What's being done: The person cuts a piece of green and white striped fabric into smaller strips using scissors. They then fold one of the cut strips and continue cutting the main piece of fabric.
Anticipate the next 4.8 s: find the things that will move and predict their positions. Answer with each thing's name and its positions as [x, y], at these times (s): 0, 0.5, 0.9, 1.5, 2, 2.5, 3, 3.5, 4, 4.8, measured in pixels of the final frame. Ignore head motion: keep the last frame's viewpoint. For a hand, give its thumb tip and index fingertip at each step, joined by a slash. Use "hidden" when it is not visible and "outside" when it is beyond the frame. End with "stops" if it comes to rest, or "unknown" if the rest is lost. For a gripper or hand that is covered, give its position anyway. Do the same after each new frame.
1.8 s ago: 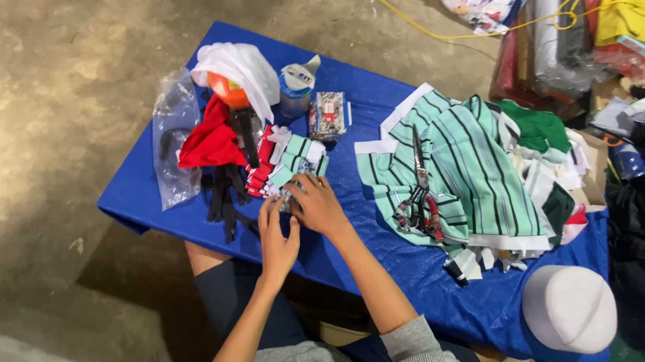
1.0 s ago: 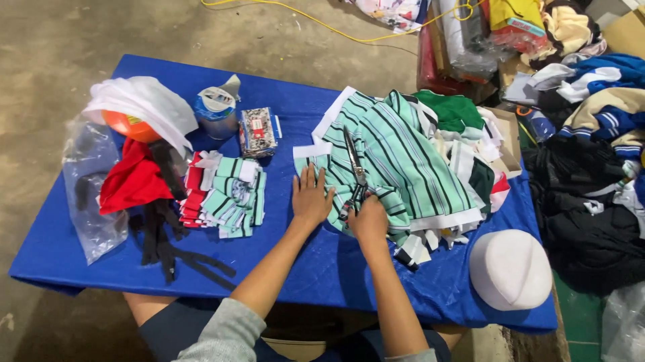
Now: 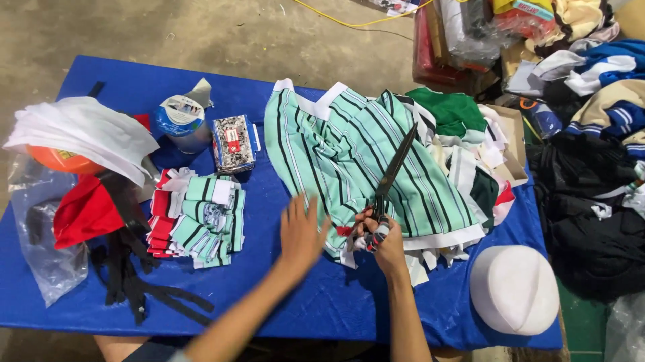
large black tailor scissors: [383, 191] [380, 205] [378, 192] [385, 205] [365, 189] [351, 191] [353, 234] [331, 267] [326, 286] [306, 294]
large mint green striped fabric with white trim: [368, 169] [356, 171] [352, 179] [360, 177] [356, 176] [358, 178] [362, 179] [360, 175] [370, 171] [356, 183]
left hand: [330, 219]/[318, 197] [291, 234]/[305, 214] [278, 234]/[282, 219] [318, 174]/[309, 151] [323, 214]/[314, 183] [297, 232]/[276, 209] [296, 210]/[293, 204] [297, 187]/[299, 182] [326, 162]/[320, 153] [278, 235]/[273, 217]
right hand: [363, 217]/[363, 214] [355, 232]/[355, 231] [361, 216]/[361, 213] [375, 230]/[376, 234] [355, 221]/[355, 218] [340, 214]/[342, 214] [373, 245]/[359, 258] [329, 284]/[328, 289] [356, 309]/[321, 328] [317, 309]/[309, 337]

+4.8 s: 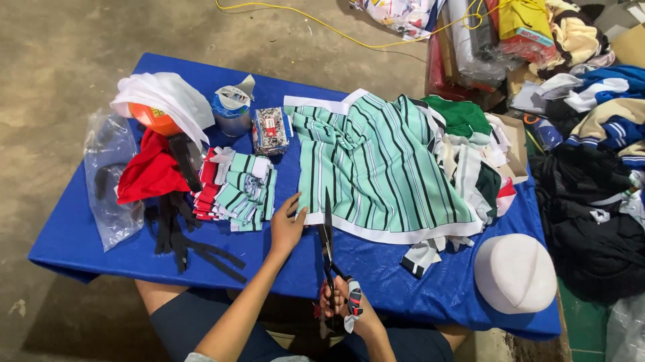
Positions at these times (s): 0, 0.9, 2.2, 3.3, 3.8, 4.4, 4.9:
large black tailor scissors: [328, 255] [323, 241] [325, 212] [325, 218] stops
left hand: [304, 208]/[300, 194] [319, 198]/[315, 189] [318, 179]/[311, 164] [315, 188]/[307, 169] stops
right hand: [336, 273]/[327, 296] [330, 255]/[319, 280] [322, 225]/[315, 244] [321, 234]/[316, 254] stops

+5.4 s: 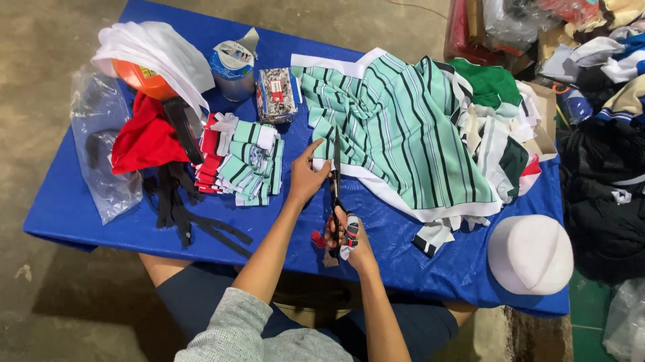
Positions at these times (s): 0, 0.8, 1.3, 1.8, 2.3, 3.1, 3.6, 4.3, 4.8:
large black tailor scissors: [336, 193] [336, 190] [336, 190] [333, 192] [335, 188] [371, 219] [388, 149] [400, 126] [359, 191]
left hand: [327, 163]/[320, 140] [327, 164]/[320, 140] [327, 164]/[320, 140] [326, 165]/[318, 140] [329, 165]/[321, 139] [321, 149]/[317, 135] [336, 136]/[334, 118] [358, 120]/[345, 95] [329, 147]/[327, 146]
right hand: [332, 206]/[329, 227] [335, 203]/[329, 224] [331, 211]/[324, 229] [329, 207]/[326, 229] [333, 203]/[328, 225] [385, 244]/[384, 263] [380, 176]/[377, 184] [406, 145]/[393, 159] [368, 228]/[359, 233]

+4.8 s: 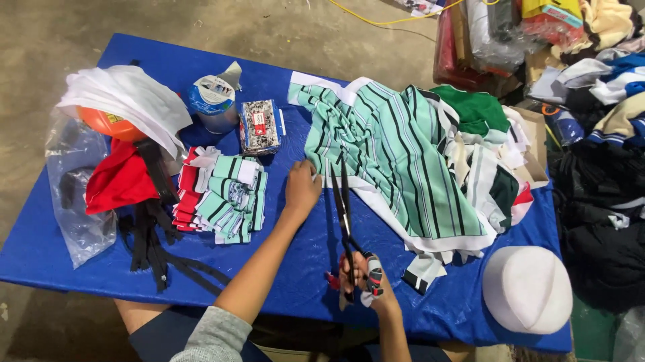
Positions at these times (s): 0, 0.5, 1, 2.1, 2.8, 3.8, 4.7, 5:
large black tailor scissors: [345, 226] [339, 244] [329, 219] stops
left hand: [316, 177]/[313, 175] [320, 170]/[311, 158] [314, 180]/[305, 162] [315, 185]/[312, 174] stops
right hand: [354, 268]/[346, 271] [346, 264]/[342, 290] [322, 232]/[320, 255] [322, 240]/[325, 264] stops

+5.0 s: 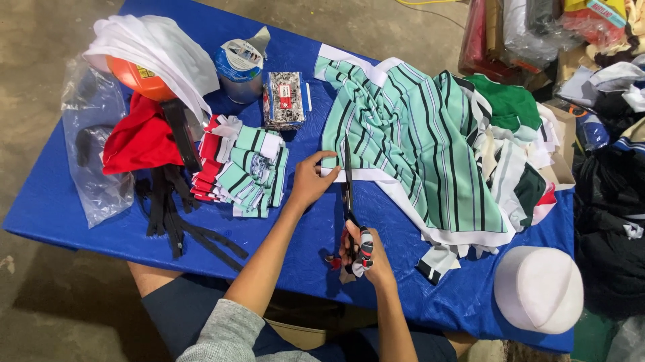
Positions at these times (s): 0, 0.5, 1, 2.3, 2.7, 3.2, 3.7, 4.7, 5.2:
large black tailor scissors: [349, 202] [348, 201] [347, 202] [345, 208] [348, 185] [351, 179] [351, 193] [362, 114] [353, 154]
large mint green striped fabric with white trim: [407, 142] [407, 141] [406, 142] [405, 141] [406, 142] [407, 136] [410, 138] [405, 130] [399, 131]
left hand: [336, 170]/[333, 158] [336, 170]/[334, 156] [336, 170]/[334, 156] [333, 169]/[334, 147] [335, 137]/[334, 129] [336, 141]/[338, 120] [331, 146]/[333, 124] [322, 148]/[330, 151] [317, 149]/[325, 136]
right hand: [341, 225]/[340, 249] [342, 221]/[342, 247] [341, 224]/[342, 248] [359, 239]/[341, 254] [360, 211]/[338, 223] [366, 209]/[346, 224] [356, 219]/[347, 238] [358, 112]/[354, 140] [366, 133]/[353, 160]

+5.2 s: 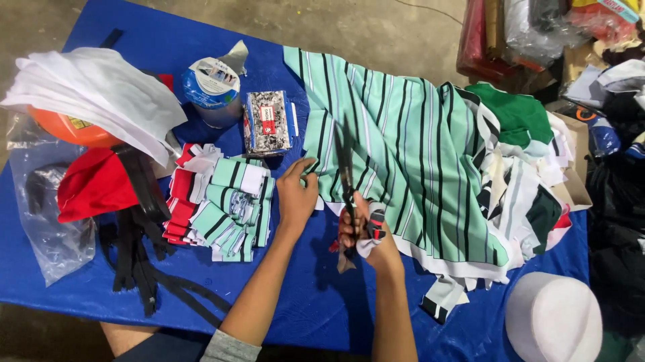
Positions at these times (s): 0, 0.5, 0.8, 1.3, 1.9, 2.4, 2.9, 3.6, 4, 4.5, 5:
large black tailor scissors: [348, 183] [356, 169] [387, 157] [370, 156] [359, 154] [407, 163] [364, 237] [342, 251] [351, 223] [335, 245] [332, 248]
large mint green striped fabric with white trim: [398, 156] [390, 149] [387, 148] [386, 153] [387, 152] [393, 148] [395, 154] [400, 159] [405, 159] [394, 158] [395, 160]
left hand: [306, 176]/[316, 161] [304, 175]/[310, 155] [300, 176]/[306, 159] [303, 178]/[306, 158] [343, 199]/[339, 162] [328, 186]/[312, 165] [326, 163]/[324, 162] [329, 138]/[330, 137] [352, 122]/[351, 123] [308, 183]/[305, 180] [309, 188]/[297, 209]
right hand: [361, 159]/[347, 189] [381, 184]/[358, 207] [414, 165]/[384, 191] [388, 165]/[364, 193] [392, 170]/[366, 194] [438, 188]/[412, 199] [392, 269]/[367, 292] [375, 283]/[347, 311] [387, 255]/[348, 277] [357, 271]/[332, 299] [345, 277]/[332, 304]

